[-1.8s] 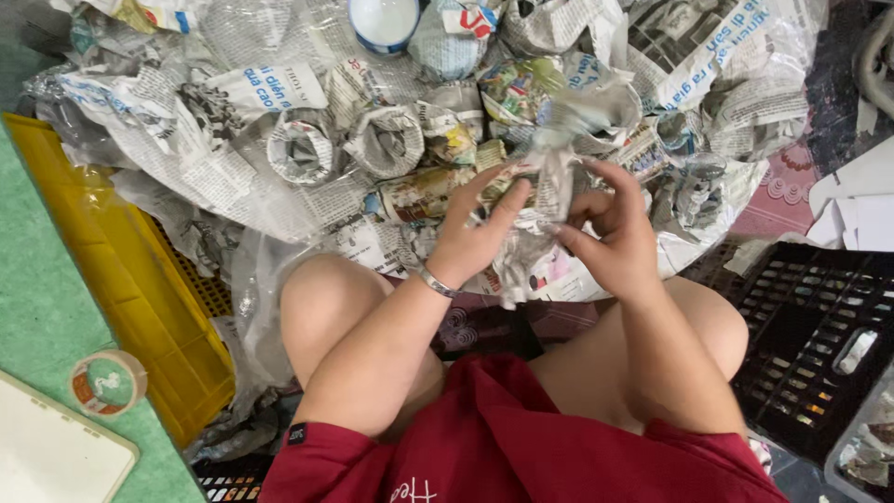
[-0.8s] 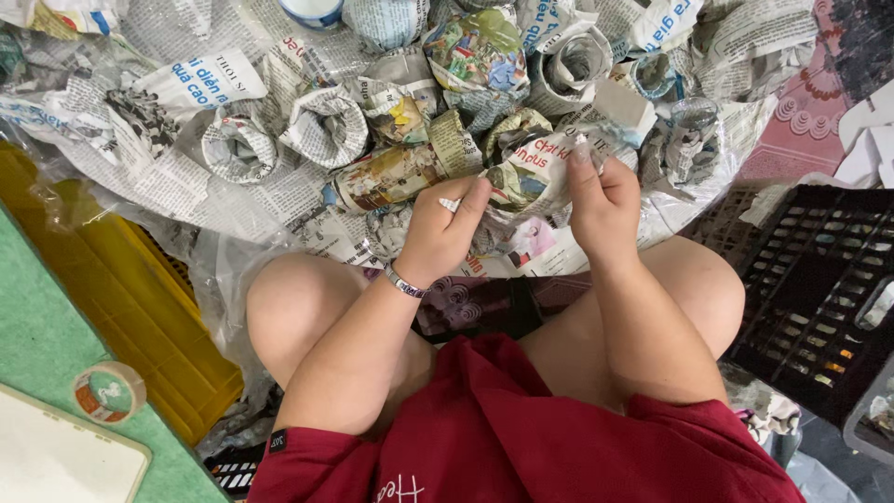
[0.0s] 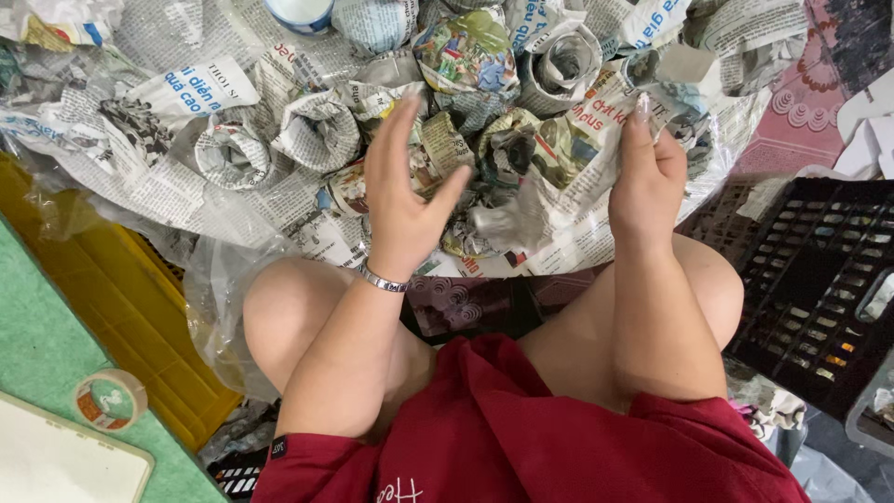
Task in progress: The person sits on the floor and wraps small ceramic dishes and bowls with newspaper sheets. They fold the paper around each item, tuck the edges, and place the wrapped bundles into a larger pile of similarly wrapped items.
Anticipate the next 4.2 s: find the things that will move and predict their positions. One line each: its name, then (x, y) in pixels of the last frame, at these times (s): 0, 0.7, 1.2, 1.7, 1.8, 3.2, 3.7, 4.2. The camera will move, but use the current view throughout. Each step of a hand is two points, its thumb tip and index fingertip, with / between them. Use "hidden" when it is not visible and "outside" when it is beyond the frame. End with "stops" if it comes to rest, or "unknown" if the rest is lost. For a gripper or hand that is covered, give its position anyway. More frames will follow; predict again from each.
long newspaper strip with red headline: (576, 161) (537, 178) (612, 170) (642, 139) (643, 138) (560, 238) (618, 196) (602, 50)
left hand: (462, 166)/(423, 106) (511, 228)/(501, 196) (510, 241)/(491, 226) (468, 185)/(463, 186) (464, 180)/(460, 185) (530, 261)/(531, 205) (517, 235)/(504, 227) (423, 156)/(430, 171)
right hand: (640, 123)/(614, 134) (581, 146)/(572, 146) (733, 105)/(722, 83) (827, 101)/(814, 65) (823, 104)/(810, 66) (674, 133)/(656, 132) (767, 110)/(760, 90) outside

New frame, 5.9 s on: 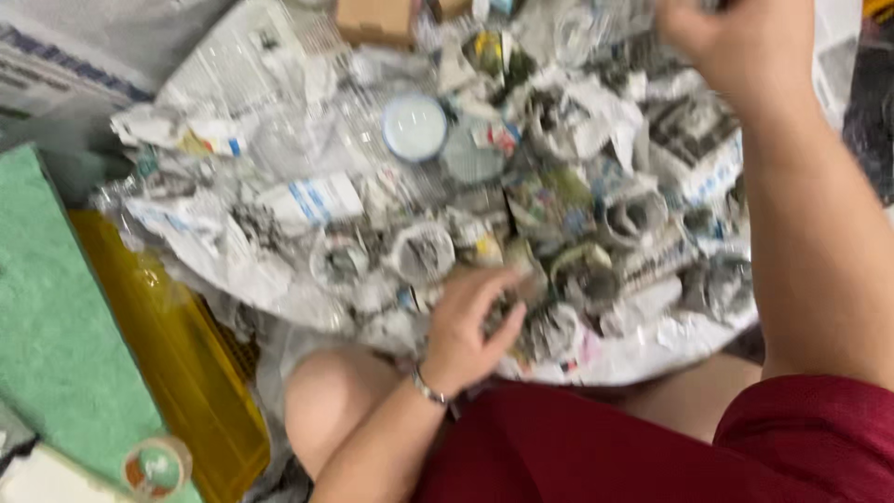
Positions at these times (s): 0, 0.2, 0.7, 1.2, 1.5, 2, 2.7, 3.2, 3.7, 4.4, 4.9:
small crumpled grey-blue newspaper piece: hidden (613, 292) (611, 325) (606, 311) (660, 277) (711, 269) (622, 279) (552, 323) (564, 334) (549, 322) (573, 324)
clear plastic wrap scrap: hidden (566, 301) (579, 339) (582, 323) (579, 314) (513, 251) (491, 251) stops
left hand: (525, 305)/(516, 269) (563, 349)/(538, 287) (569, 336)/(570, 307) (569, 326)/(569, 297) (560, 306)/(550, 279) (522, 249)/(495, 226) (530, 302)/(508, 267) (561, 335)/(540, 320) (556, 336)/(542, 320) (556, 342)/(548, 314) (548, 344)/(563, 315)
right hand: (677, 83)/(688, 49) (613, 300)/(630, 249) (642, 314)/(641, 297) (623, 311)/(631, 297) (702, 276)/(699, 281) (741, 269)/(736, 268) (644, 301)/(655, 290) (545, 351)/(581, 309) (585, 334)/(586, 325) (552, 358)/(558, 305) (605, 340)/(589, 304)

